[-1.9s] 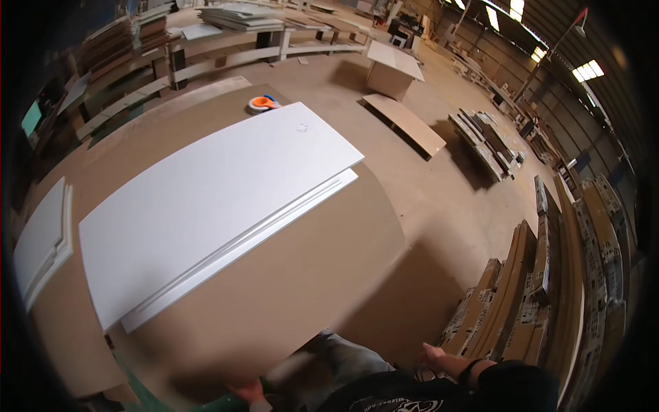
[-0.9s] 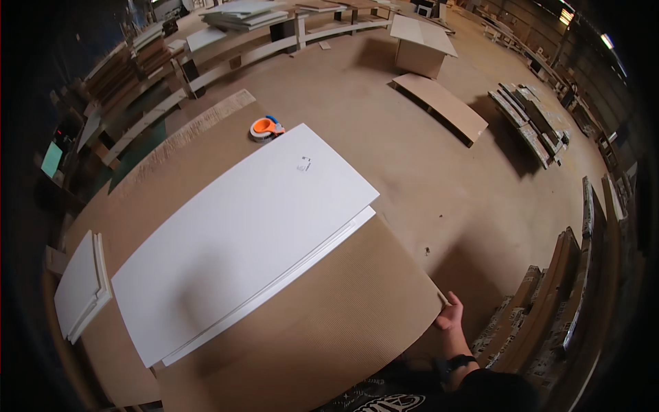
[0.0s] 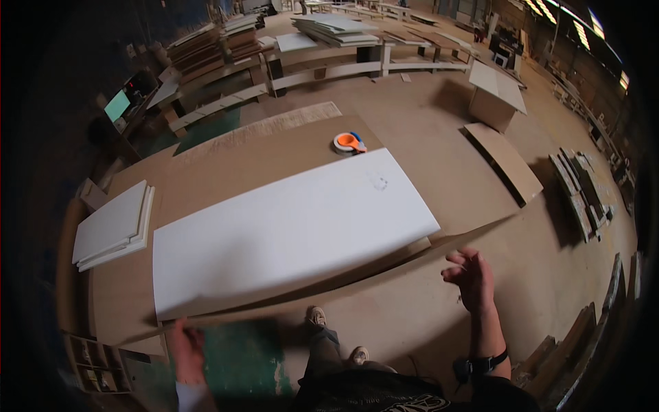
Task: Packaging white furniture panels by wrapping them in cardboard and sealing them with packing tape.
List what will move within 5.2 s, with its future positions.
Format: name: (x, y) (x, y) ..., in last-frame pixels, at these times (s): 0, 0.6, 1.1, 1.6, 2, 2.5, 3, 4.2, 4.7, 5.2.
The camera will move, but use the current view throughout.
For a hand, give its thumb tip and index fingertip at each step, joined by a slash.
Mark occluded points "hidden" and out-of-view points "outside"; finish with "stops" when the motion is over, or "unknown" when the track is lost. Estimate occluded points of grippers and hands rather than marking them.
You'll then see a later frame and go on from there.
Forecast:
orange and blue tape dispenser: (348, 143) (348, 143) (355, 148) (313, 111) (303, 112) stops
brown printed cardboard wrap: (293, 283) (259, 257) (272, 190) (266, 199) (274, 203) (262, 186) (231, 198) (288, 228) (307, 227) (282, 232)
left hand: (180, 317)/(183, 322) (223, 248)/(228, 256) (295, 252)/(280, 236) (290, 265)/(274, 244) (289, 277)/(274, 254) (288, 280)/(277, 257) (295, 246)/(280, 231) (321, 283)/(327, 282) (299, 203)/(289, 191) (307, 213)/(292, 199)
right hand: (478, 251)/(459, 251) (305, 223)/(319, 216) (365, 148)/(375, 147) (321, 114)/(325, 117) (317, 107)/(329, 112) (306, 134)/(314, 130) (315, 116)/(316, 116) (325, 268)/(323, 259) (359, 168)/(371, 166) (358, 157)/(362, 156)

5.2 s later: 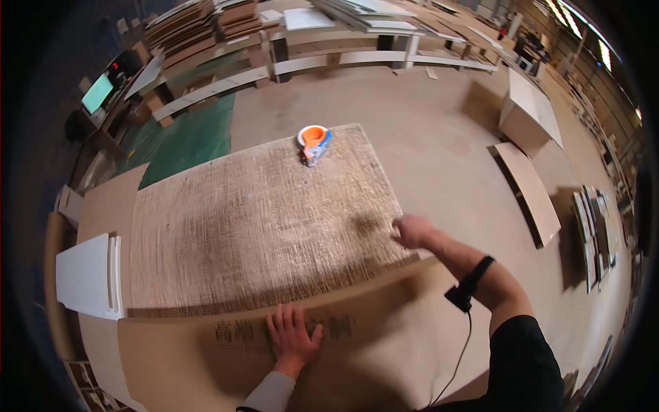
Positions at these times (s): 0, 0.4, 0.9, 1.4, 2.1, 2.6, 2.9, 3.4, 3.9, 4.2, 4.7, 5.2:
orange and blue tape dispenser: (314, 142) (310, 140) (349, 183) (414, 318) outside outside outside outside (264, 409) outside outside outside
brown printed cardboard wrap: (288, 350) (277, 342) (287, 354) (314, 345) (339, 356) (332, 347) (306, 329) (292, 367) (292, 367) (292, 367) (287, 380) (239, 392)
left hand: (320, 328)/(299, 308) (328, 337)/(306, 317) (322, 334)/(303, 310) (405, 385)/(408, 360) (390, 398)/(390, 370) (430, 389)/(424, 373) (421, 377)/(414, 360) (294, 364)/(294, 361) (262, 290)/(253, 288) (262, 309)/(257, 301) outside/(303, 402) outside/(224, 398)
right hand: (394, 238)/(398, 231) (321, 144)/(316, 133) (358, 194)/(355, 178) (404, 303)/(408, 287) outside/(429, 404) (406, 404)/(411, 389) (411, 405)/(412, 393) outside outside/(274, 403) outside outside outside

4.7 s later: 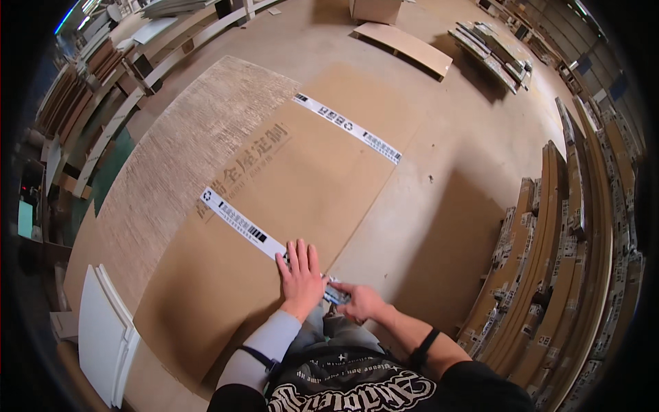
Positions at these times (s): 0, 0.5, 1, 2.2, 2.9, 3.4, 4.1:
orange and blue tape dispenser: (336, 294) (380, 339) (178, 290) (338, 358) (286, 285) (274, 314) (414, 109)
brown printed cardboard wrap: (273, 211) (244, 254) (208, 295) (219, 294) (219, 294) (243, 234) (301, 178)
left hand: (331, 280)/(312, 248) (277, 336)/(251, 308) (254, 375)/(220, 351) (305, 350)/(318, 351) (208, 381)/(218, 386) (250, 326)/(219, 325) (341, 199)/(305, 194)
right hand: (338, 311)/(334, 287) (378, 336)/(368, 323) (150, 292)/(161, 283) (347, 379)/(326, 360) (300, 295)/(269, 298) (287, 313)/(259, 315) (431, 99)/(411, 102)

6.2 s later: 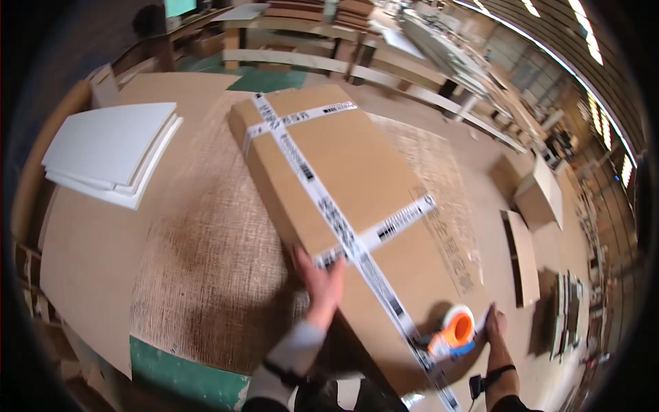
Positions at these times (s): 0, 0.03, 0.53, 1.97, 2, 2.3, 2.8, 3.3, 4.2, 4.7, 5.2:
orange and blue tape dispenser: (451, 332) (451, 332) (451, 332) (451, 332) (451, 332) (451, 332) (451, 332) (451, 332) (331, 351) (415, 351) outside
brown printed cardboard wrap: (355, 216) (360, 214) (354, 260) (343, 311) (342, 311) (351, 309) (321, 298) (354, 321) (358, 332) (363, 345) (371, 348)
left hand: (339, 264)/(297, 249) (339, 244)/(298, 230) (259, 384)/(251, 360) outside outside outside/(245, 407) (240, 411)/(238, 400) outside outside outside outside
right hand: (493, 301)/(491, 315) (491, 303)/(488, 318) (405, 384)/(416, 378) outside outside outside/(409, 402) (386, 409)/(379, 407) outside/(388, 410) (352, 402)/(369, 380) (429, 354)/(426, 348) outside

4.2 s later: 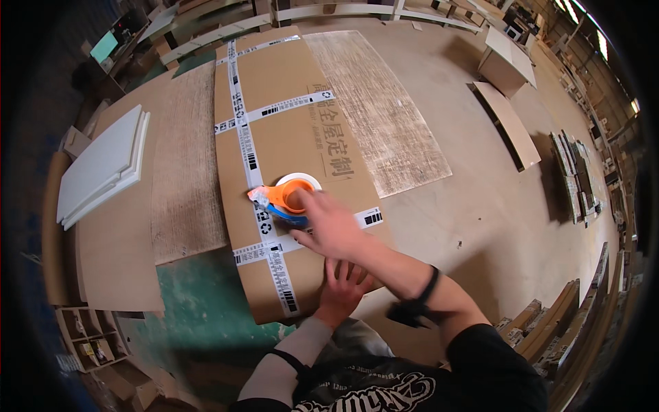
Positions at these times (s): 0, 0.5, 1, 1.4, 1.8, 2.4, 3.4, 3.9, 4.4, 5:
orange and blue tape dispenser: (287, 199) (377, 195) (390, 331) (360, 209) (355, 351) (288, 283) (331, 341) (355, 289) (280, 344) (302, 374)
brown printed cardboard wrap: (288, 165) (293, 173) (312, 181) (302, 183) (292, 178) (267, 183) (317, 203) stops
left hand: (365, 286)/(373, 266) (364, 283)/(377, 265) (344, 290)/(355, 262) (331, 300)/(346, 271) (289, 310)/(300, 297) (295, 306)/(261, 279) (339, 327)/(345, 309) (390, 220)/(383, 210) (355, 319)/(343, 310) (322, 315)/(321, 326)
right hand: (305, 227)/(309, 200) (361, 171)/(366, 173) (383, 344)/(391, 321) (347, 264)/(352, 252) (358, 354)/(355, 330) (268, 276)/(280, 270) (325, 358)/(341, 340) (383, 304)/(391, 288) (295, 350)/(301, 335) (295, 397)/(316, 381)

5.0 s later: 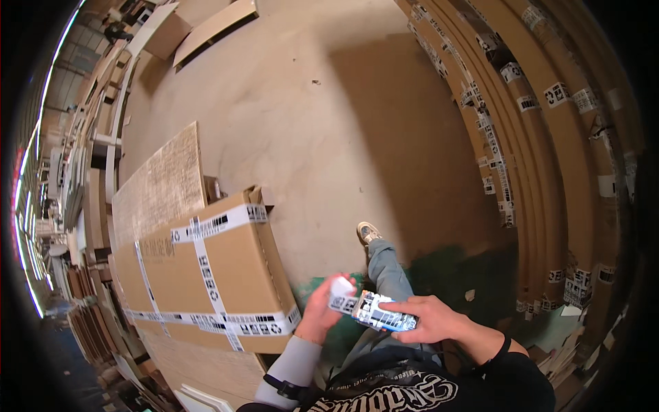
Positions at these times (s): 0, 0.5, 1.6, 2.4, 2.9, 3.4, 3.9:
orange and blue tape dispenser: (385, 313) (360, 227) (333, 344) (365, 321) (257, 312) (261, 331) (253, 309)
left hand: (321, 274)/(340, 273) (286, 188)/(293, 191) (281, 258)/(268, 231) (246, 347)/(244, 344) (294, 375)/(301, 378) (304, 342)/(308, 334) (302, 261)/(307, 257)
right hand: (400, 339)/(382, 309) (368, 255)/(355, 216) (337, 344)/(323, 320) (364, 322)/(340, 320) (278, 297)/(257, 321) (261, 303)/(253, 336) (252, 284)/(247, 315)

